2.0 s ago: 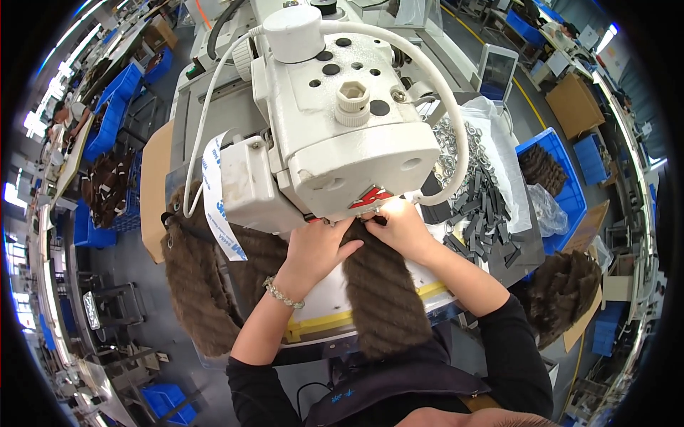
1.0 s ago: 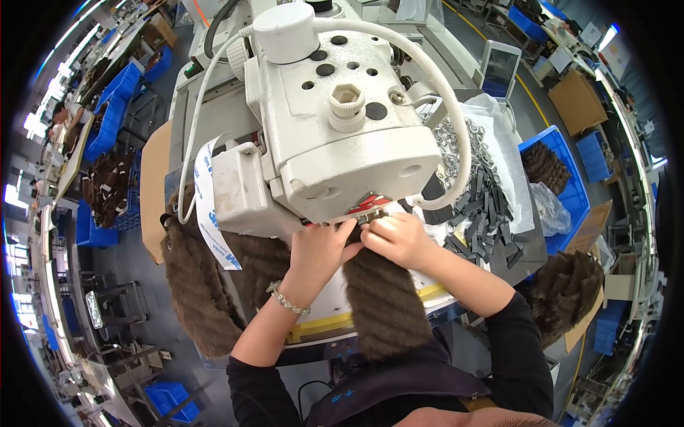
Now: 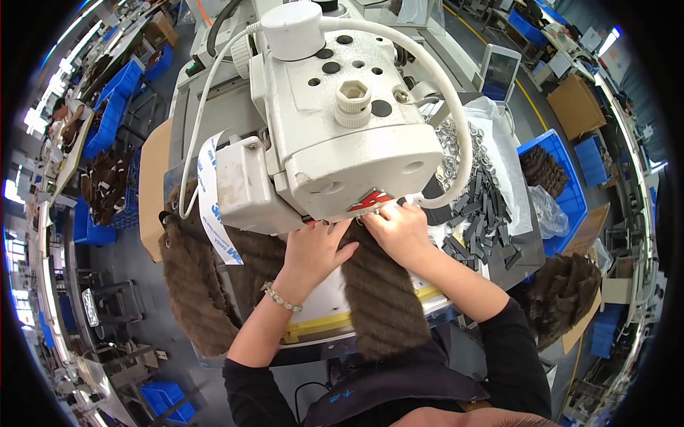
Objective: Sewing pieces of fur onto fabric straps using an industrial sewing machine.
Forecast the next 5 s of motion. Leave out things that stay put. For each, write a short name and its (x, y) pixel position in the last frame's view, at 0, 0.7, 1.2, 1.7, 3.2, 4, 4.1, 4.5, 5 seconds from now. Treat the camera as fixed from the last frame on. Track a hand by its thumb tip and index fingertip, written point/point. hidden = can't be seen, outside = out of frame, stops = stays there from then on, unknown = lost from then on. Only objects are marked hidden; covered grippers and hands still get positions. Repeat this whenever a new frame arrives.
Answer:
right hand: (371, 221)/(371, 219) (365, 217)/(372, 212) (378, 235)/(365, 216) (371, 237)/(362, 217) (373, 250)/(362, 218) (372, 248)/(362, 216) (371, 249)/(363, 216) (373, 247)/(364, 215) (371, 243)/(360, 213)

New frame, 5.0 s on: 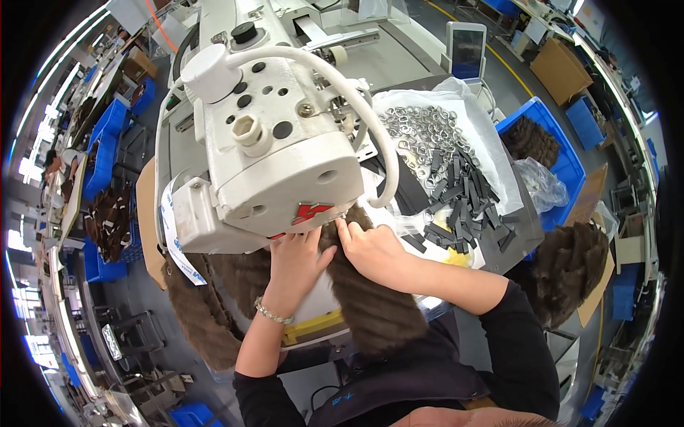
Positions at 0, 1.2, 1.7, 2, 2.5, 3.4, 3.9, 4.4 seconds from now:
brown fur piece with buckle and strap: (374, 290) (364, 290) (366, 304) (366, 305) (360, 313) (358, 311) (362, 314) (371, 327)
left hand: (331, 250)/(319, 217) (322, 277)/(305, 238) (349, 293)/(345, 277) (362, 297)/(360, 275) (345, 280)/(336, 279) (335, 273)/(326, 286) (334, 268)/(327, 279) (348, 289)/(346, 284)
right hand: (357, 245)/(342, 217) (385, 268)/(369, 229) (395, 277)/(377, 263) (368, 279)/(365, 269) (357, 286)/(358, 274) (354, 270)/(354, 274) (353, 264)/(354, 266) (374, 292)/(374, 286)

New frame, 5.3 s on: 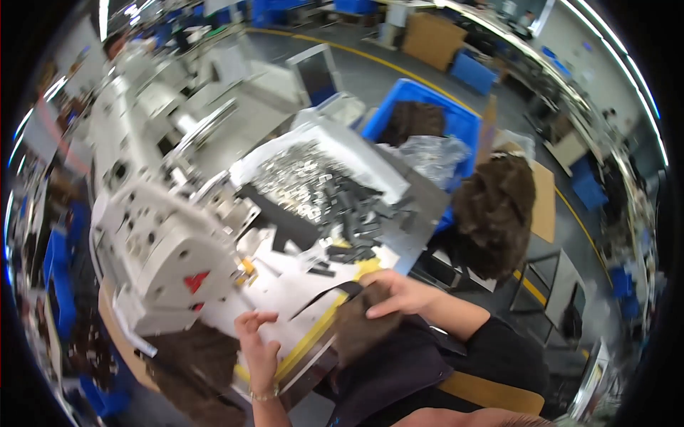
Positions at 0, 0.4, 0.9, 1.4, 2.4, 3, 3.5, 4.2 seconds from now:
brown fur piece with buckle and strap: (364, 321) (529, 189) (499, 211) (505, 212) stops
left hand: (281, 338)/(263, 308) (280, 332)/(262, 303) (285, 326)/(270, 303) (291, 324)/(278, 310) (328, 243)/(323, 220) (313, 230)/(311, 216) (315, 230)/(310, 230) (311, 230)/(307, 230)
right hand: (370, 314)/(357, 290) (561, 150)/(556, 139) (529, 177)/(537, 168) (438, 209)/(424, 185) (340, 230)/(334, 219) (322, 224)/(320, 218) (322, 226)/(318, 223) (321, 227)/(317, 224)

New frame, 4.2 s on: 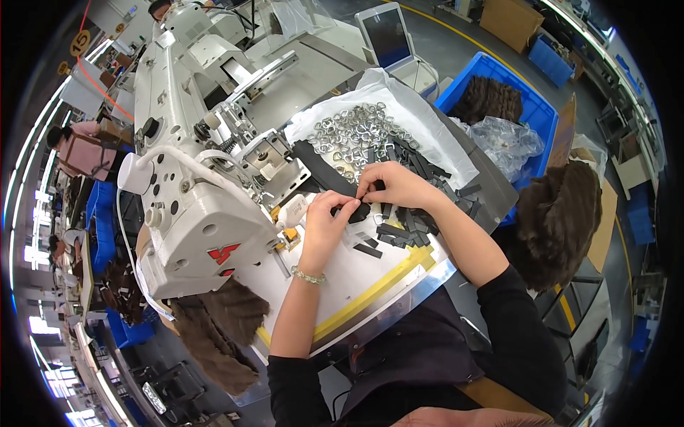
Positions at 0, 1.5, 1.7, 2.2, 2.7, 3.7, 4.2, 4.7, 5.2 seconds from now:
black fabric strap: (330, 178) (332, 182) (332, 180) (321, 195) (322, 240) (301, 245) (300, 244) (299, 243) hidden
left hand: (356, 204)/(352, 203) (355, 219)/(358, 206) (356, 222)/(359, 209) (336, 247)/(340, 234) (331, 273)/(334, 263) (310, 261)/(308, 254) (340, 274)/(318, 248) stops
right hand: (367, 201)/(363, 198) (338, 170)/(319, 166) (321, 146)/(304, 135) (354, 185)/(336, 170) (342, 255)/(318, 245) (339, 251)/(320, 242) stops

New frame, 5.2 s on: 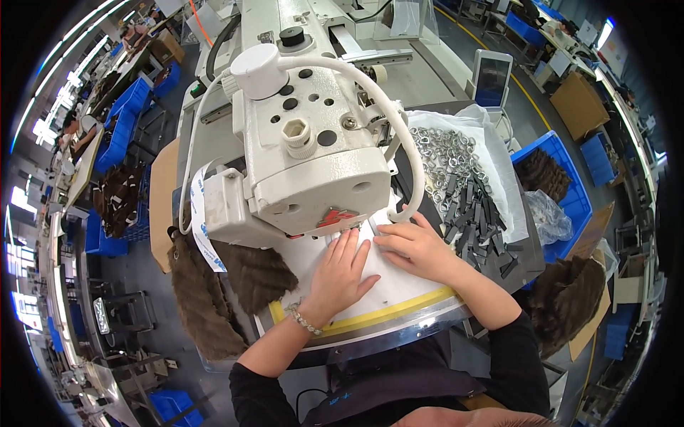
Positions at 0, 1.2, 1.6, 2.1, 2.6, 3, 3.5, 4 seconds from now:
brown fur piece: (260, 273) (260, 273) (253, 276) (285, 293) (353, 327) (378, 315) stops
left hand: (377, 276)/(365, 242) (378, 276)/(366, 241) (305, 290)/(299, 260) (319, 328)/(326, 306) (343, 339)/(346, 320) (344, 305)/(360, 289) (353, 301)/(357, 287) (359, 293)/(373, 260)

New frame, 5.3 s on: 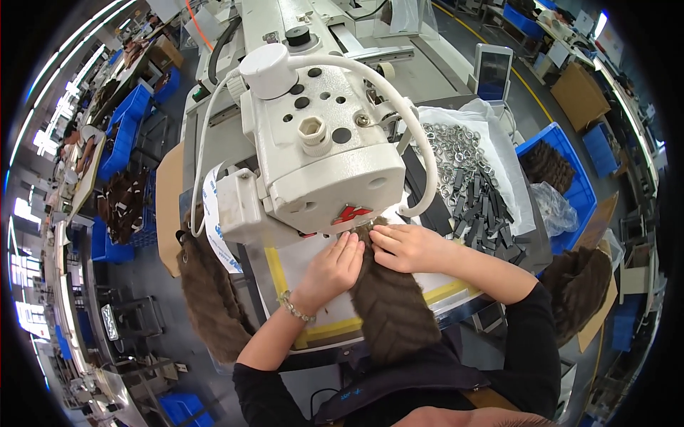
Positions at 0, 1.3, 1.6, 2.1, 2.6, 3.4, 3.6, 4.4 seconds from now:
left hand: (352, 257)/(359, 243) (343, 253)/(348, 240) (342, 254)/(346, 242) (346, 257)/(349, 244) (347, 256)/(347, 246) (344, 256)/(345, 248) (340, 258)/(344, 252) (341, 257)/(341, 253)
right hand: (387, 254)/(386, 248) (384, 250)/(385, 245) (389, 238)/(387, 234) (389, 237)/(382, 232) (388, 238)/(382, 233) (387, 239)/(383, 238) stops

